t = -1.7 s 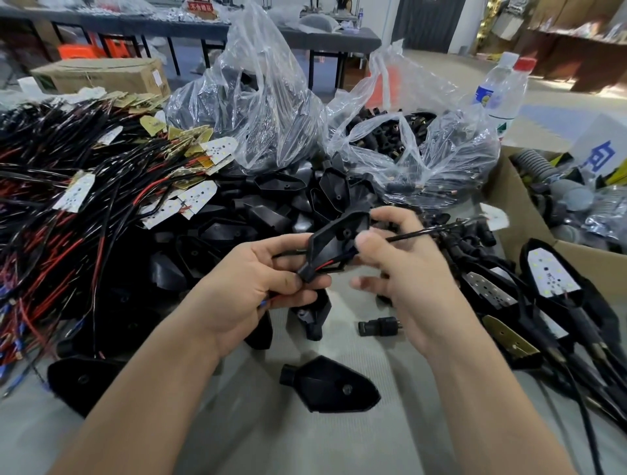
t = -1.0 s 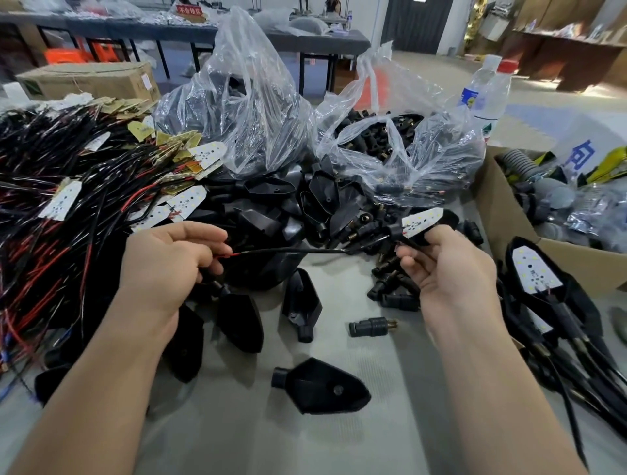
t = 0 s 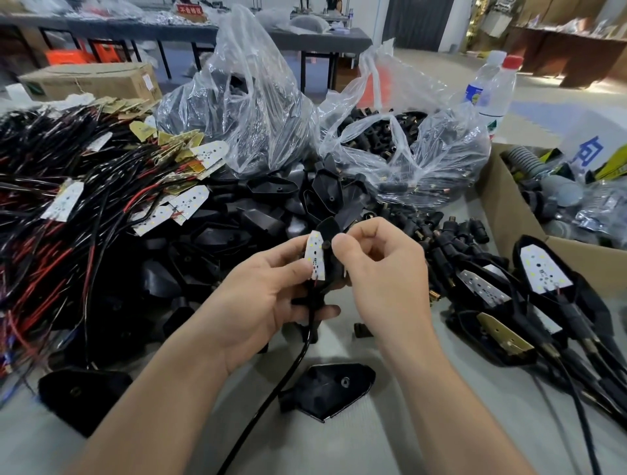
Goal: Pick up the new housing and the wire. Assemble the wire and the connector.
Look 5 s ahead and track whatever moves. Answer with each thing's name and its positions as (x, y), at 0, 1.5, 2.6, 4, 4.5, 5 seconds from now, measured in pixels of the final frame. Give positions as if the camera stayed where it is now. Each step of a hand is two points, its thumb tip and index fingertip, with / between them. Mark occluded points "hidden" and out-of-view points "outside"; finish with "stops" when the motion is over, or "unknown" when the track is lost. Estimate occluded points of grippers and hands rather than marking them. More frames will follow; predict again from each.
black plastic lamp housing: (326, 253) (313, 256) (217, 225) (263, 284) (359, 458) (384, 461)
black wire with white LED board: (289, 374) (291, 379) (335, 291) (371, 250) (436, 329) (434, 355)
black connector with brass tip: (362, 330) (362, 330) (362, 330) (362, 330) (386, 326) (334, 255)
left hand: (313, 265)/(335, 244) (311, 259)/(322, 244) (207, 213)/(215, 211) (244, 288)/(267, 250) (394, 329)/(394, 305) (326, 252)/(330, 239)
right hand: (337, 236)/(343, 248) (325, 270)/(317, 247) (313, 274)/(295, 281) (454, 211)/(460, 212) (409, 227)/(407, 218) (371, 255)/(370, 246)

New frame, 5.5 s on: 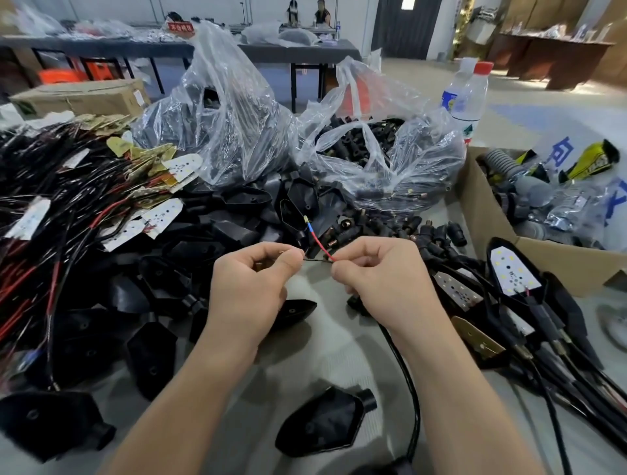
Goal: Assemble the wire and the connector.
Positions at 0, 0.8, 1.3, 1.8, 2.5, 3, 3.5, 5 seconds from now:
black plastic lamp housing: (387, 469) (374, 453) (369, 457) (370, 457) (371, 460) (380, 462) (397, 460) hidden
black wire with white LED board: (400, 357) (391, 349) (391, 352) (392, 352) (390, 355) (379, 352) (372, 348) (352, 352)
black connector with brass tip: (274, 261) (258, 263) (287, 270) (270, 250) (284, 256) (290, 257) (284, 256) (285, 258)
left hand: (295, 249)/(303, 254) (272, 285)/(272, 231) (279, 283)/(306, 218) (265, 233)/(245, 238) (287, 240)/(263, 240) (290, 240)/(278, 243) (282, 240)/(272, 240) (287, 241)/(273, 234)
right hand: (332, 266)/(328, 263) (337, 256)/(336, 246) (338, 255)/(341, 235) (335, 257)/(340, 238) (329, 260)/(334, 242) (340, 242)/(327, 237) (316, 267)/(317, 259) (330, 261)/(321, 265)

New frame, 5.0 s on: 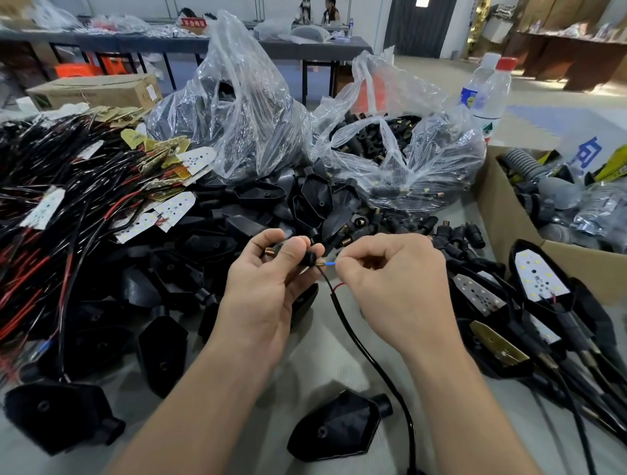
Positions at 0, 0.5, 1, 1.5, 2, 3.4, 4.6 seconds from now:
black wire with white LED board: (368, 356) (368, 355) (354, 354) (354, 354) (350, 351) (348, 351) (359, 359)
left hand: (302, 238)/(287, 231) (306, 238)/(291, 230) (301, 237)/(308, 235) (296, 230)/(313, 244) (295, 227)/(309, 239) (294, 232)/(295, 236) (313, 241)/(317, 244)
right hand: (347, 260)/(338, 264) (347, 265)/(339, 273) (318, 263)/(310, 258) (317, 259)/(308, 261) (322, 259)/(319, 271) (320, 260)/(323, 274) (321, 268)/(322, 281)

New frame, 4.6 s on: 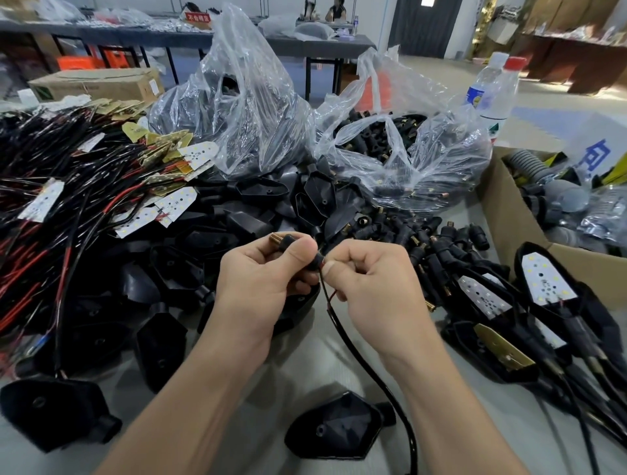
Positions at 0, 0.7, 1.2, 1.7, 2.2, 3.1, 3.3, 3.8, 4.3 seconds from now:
black wire with white LED board: (361, 360) (355, 360) (381, 359) (378, 356) (365, 358) (362, 360) (360, 361) (356, 360) (352, 358)
black connector with brass tip: (302, 251) (308, 253) (285, 245) (286, 247) (296, 247) (296, 252) (295, 252) (299, 251) (303, 252)
left hand: (316, 240)/(320, 242) (310, 234)/(324, 237) (280, 222)/(295, 231) (283, 225)/(297, 237) (286, 231)/(298, 236) (291, 229)/(309, 242) (290, 228)/(309, 240) (300, 234)/(307, 241) (303, 234)/(310, 238)
right hand: (323, 267)/(323, 281) (328, 272)/(331, 284) (343, 271)/(343, 281) (340, 270)/(319, 254) (343, 261)/(336, 258) (321, 254)/(316, 250) (328, 256)/(323, 271) (329, 256)/(330, 279) (324, 262)/(325, 275)

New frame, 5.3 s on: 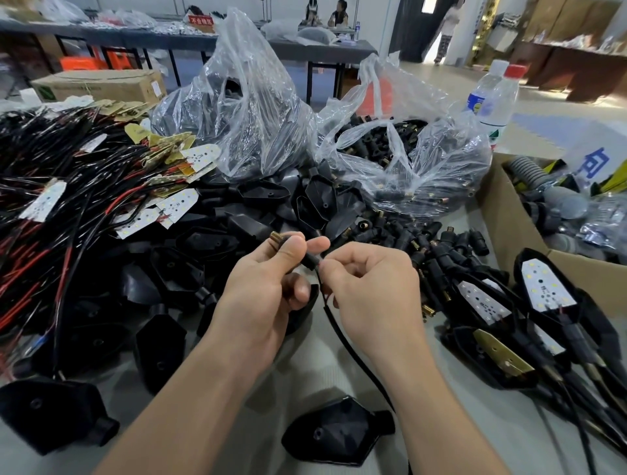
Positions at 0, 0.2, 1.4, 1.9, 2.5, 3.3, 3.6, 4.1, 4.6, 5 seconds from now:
black wire with white LED board: (361, 363) (355, 365) (324, 304) (378, 392) (349, 344) (377, 384) (359, 356) (389, 385) (382, 372) (350, 354)
black connector with brass tip: (302, 255) (298, 255) (297, 252) (292, 248) (295, 244) (298, 249) (293, 247) (310, 256) (303, 259) (288, 271)
left hand: (301, 239)/(304, 240) (297, 237)/(304, 242) (293, 230)/(322, 238) (290, 228)/(295, 242) (292, 225)/(293, 227) (299, 231)/(305, 239) (290, 228)/(299, 237) (293, 235)/(306, 235) (270, 225)/(294, 232) (242, 218)/(259, 221)
right hand: (326, 261)/(321, 272) (319, 263)/(314, 272) (314, 263)/(304, 276) (319, 264)/(314, 288) (310, 261)/(301, 290) (319, 265)/(315, 281) (316, 269)/(308, 286) (331, 264)/(322, 267) (314, 269)/(309, 269) (301, 271)/(294, 310)

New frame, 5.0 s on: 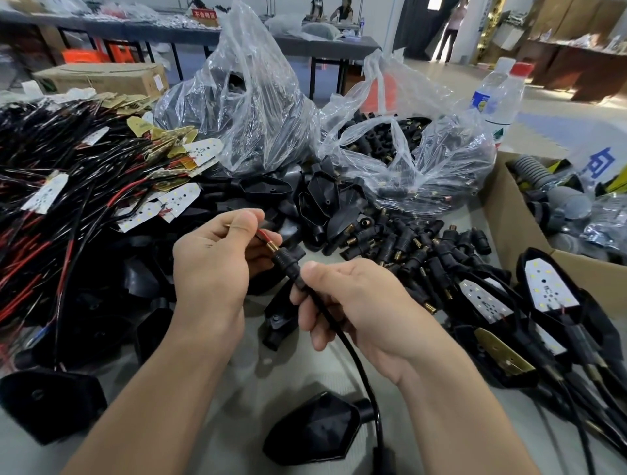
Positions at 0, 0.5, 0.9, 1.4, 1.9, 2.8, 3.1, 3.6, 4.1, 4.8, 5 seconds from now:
black plastic lamp housing: (383, 462) (362, 394) (334, 388) (350, 345) (340, 268) (313, 269) (309, 270) (309, 263) (309, 269) stops
black wire with white LED board: (351, 351) (252, 245) (242, 226) (207, 212) (423, 161) (466, 226) (458, 227) (461, 228) (466, 229) (459, 240) (457, 236)
black connector with brass tip: (290, 266) (297, 272) (298, 266) (302, 273) (388, 218) (378, 246) (376, 244) (377, 248) (384, 254) (375, 251) (373, 255)
left hand: (245, 213)/(262, 217) (151, 192)/(158, 189) (275, 214)/(300, 225) (225, 194)/(257, 199) (346, 295)/(345, 247) (329, 262)/(338, 275) (316, 255)/(320, 254) (313, 256)/(320, 254) (311, 260)/(316, 259) (306, 252)/(312, 252) (307, 256)/(312, 257)
right hand: (303, 268)/(296, 306) (306, 282)/(312, 301) (305, 282)/(303, 291) (306, 289)/(310, 291) (359, 237)/(357, 237) (382, 244)/(354, 229) (386, 234)/(372, 233) (381, 249)/(370, 234) (375, 277)/(391, 242) (379, 258)/(385, 239) (368, 269)/(373, 242)

